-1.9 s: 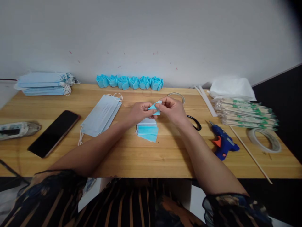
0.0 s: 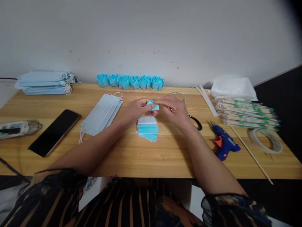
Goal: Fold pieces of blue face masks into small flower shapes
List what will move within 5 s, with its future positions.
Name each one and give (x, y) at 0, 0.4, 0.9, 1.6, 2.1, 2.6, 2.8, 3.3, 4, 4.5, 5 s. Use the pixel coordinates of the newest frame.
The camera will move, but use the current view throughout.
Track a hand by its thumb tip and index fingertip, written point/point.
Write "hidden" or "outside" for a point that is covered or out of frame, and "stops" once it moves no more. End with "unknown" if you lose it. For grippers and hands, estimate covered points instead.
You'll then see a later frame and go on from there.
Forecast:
left hand: (155, 106)/(154, 109) (160, 107)/(155, 110) (159, 106)/(155, 110) (153, 101)/(151, 105) (158, 107)/(153, 110) (156, 106)/(154, 109) (156, 106)/(154, 109) (153, 101)/(150, 102) (153, 101)/(151, 105) stops
right hand: (161, 104)/(152, 105) (156, 105)/(155, 106) stops

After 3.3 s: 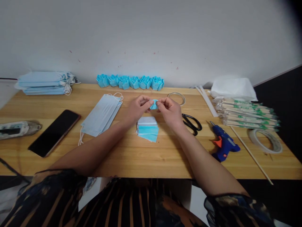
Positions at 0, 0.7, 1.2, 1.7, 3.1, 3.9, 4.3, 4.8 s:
left hand: (153, 101)/(150, 102) (153, 102)/(151, 106) (151, 100)/(150, 107) (152, 102)/(149, 106) (149, 99)/(148, 98) (155, 107)/(153, 97) (158, 105)/(154, 108) (158, 101)/(152, 107)

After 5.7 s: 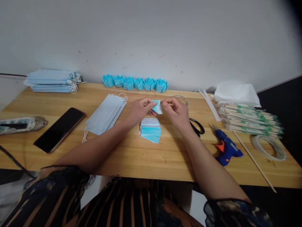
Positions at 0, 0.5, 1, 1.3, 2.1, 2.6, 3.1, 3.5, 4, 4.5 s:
right hand: (163, 102)/(163, 105) (163, 102)/(165, 105) (161, 105)/(162, 108) (161, 105)/(164, 109) (161, 109)/(154, 104) (157, 108)/(157, 109) (156, 107)/(162, 101) (156, 108)/(160, 98) (157, 108)/(157, 100) (160, 103)/(161, 106)

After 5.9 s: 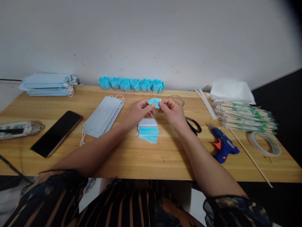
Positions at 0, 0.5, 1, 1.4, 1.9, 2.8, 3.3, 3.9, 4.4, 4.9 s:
left hand: (155, 103)/(153, 108) (154, 104)/(153, 108) (155, 104)/(152, 108) (152, 103)/(151, 108) (153, 105)/(151, 108) (155, 106)/(152, 109) (150, 105)/(152, 101) (149, 106)/(152, 105) (156, 106)/(152, 110) (156, 107)/(151, 110)
right hand: (157, 102)/(160, 106) (157, 102)/(160, 107) (155, 105)/(158, 108) (160, 99)/(159, 104) (156, 103)/(158, 108) (154, 106)/(154, 106) (154, 106)/(155, 107) (153, 106)/(155, 106) (154, 105)/(156, 107) (154, 105)/(156, 108)

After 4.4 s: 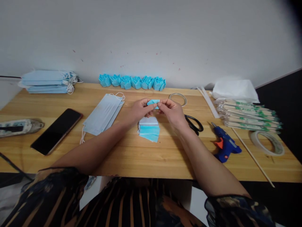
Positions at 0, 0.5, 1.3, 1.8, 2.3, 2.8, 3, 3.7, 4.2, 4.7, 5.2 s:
small white tape piece: hidden hidden (173, 107) (173, 107) (173, 107) (180, 93) (165, 94) (171, 100) (171, 98) (169, 98) (159, 102)
left hand: (157, 104)/(153, 108) (157, 105)/(152, 108) (151, 102)/(148, 106) (150, 102)/(148, 105) (151, 102)/(148, 106) (154, 104)/(152, 107) (154, 103)/(151, 107) (153, 101)/(150, 105) (153, 99)/(149, 105) (152, 101)/(149, 104) (154, 104)/(151, 107)
right hand: (156, 103)/(158, 105) (156, 103)/(157, 106) (182, 95)/(181, 98) (177, 114)/(175, 110) (177, 110)/(175, 112) (184, 93)/(178, 98) (169, 92)/(163, 97) (172, 98)/(154, 103) (173, 97)/(155, 102) (172, 98)/(156, 99) (163, 103)/(159, 104)

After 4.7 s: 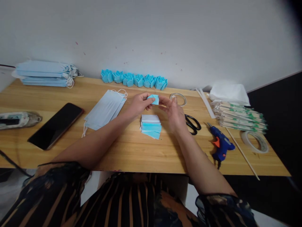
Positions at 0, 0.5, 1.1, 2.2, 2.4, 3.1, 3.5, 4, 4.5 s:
small white tape piece: (173, 96) (163, 100) (161, 101) (160, 102) (159, 102) hidden hidden (157, 102) (156, 101)
right hand: (176, 97)/(159, 98) (167, 101)/(162, 102) (165, 103)/(161, 103) (164, 103)/(159, 103) (164, 104)/(159, 104) (162, 104)/(157, 103) (161, 104)/(157, 104) (162, 104)/(156, 104) (160, 105)/(154, 106)

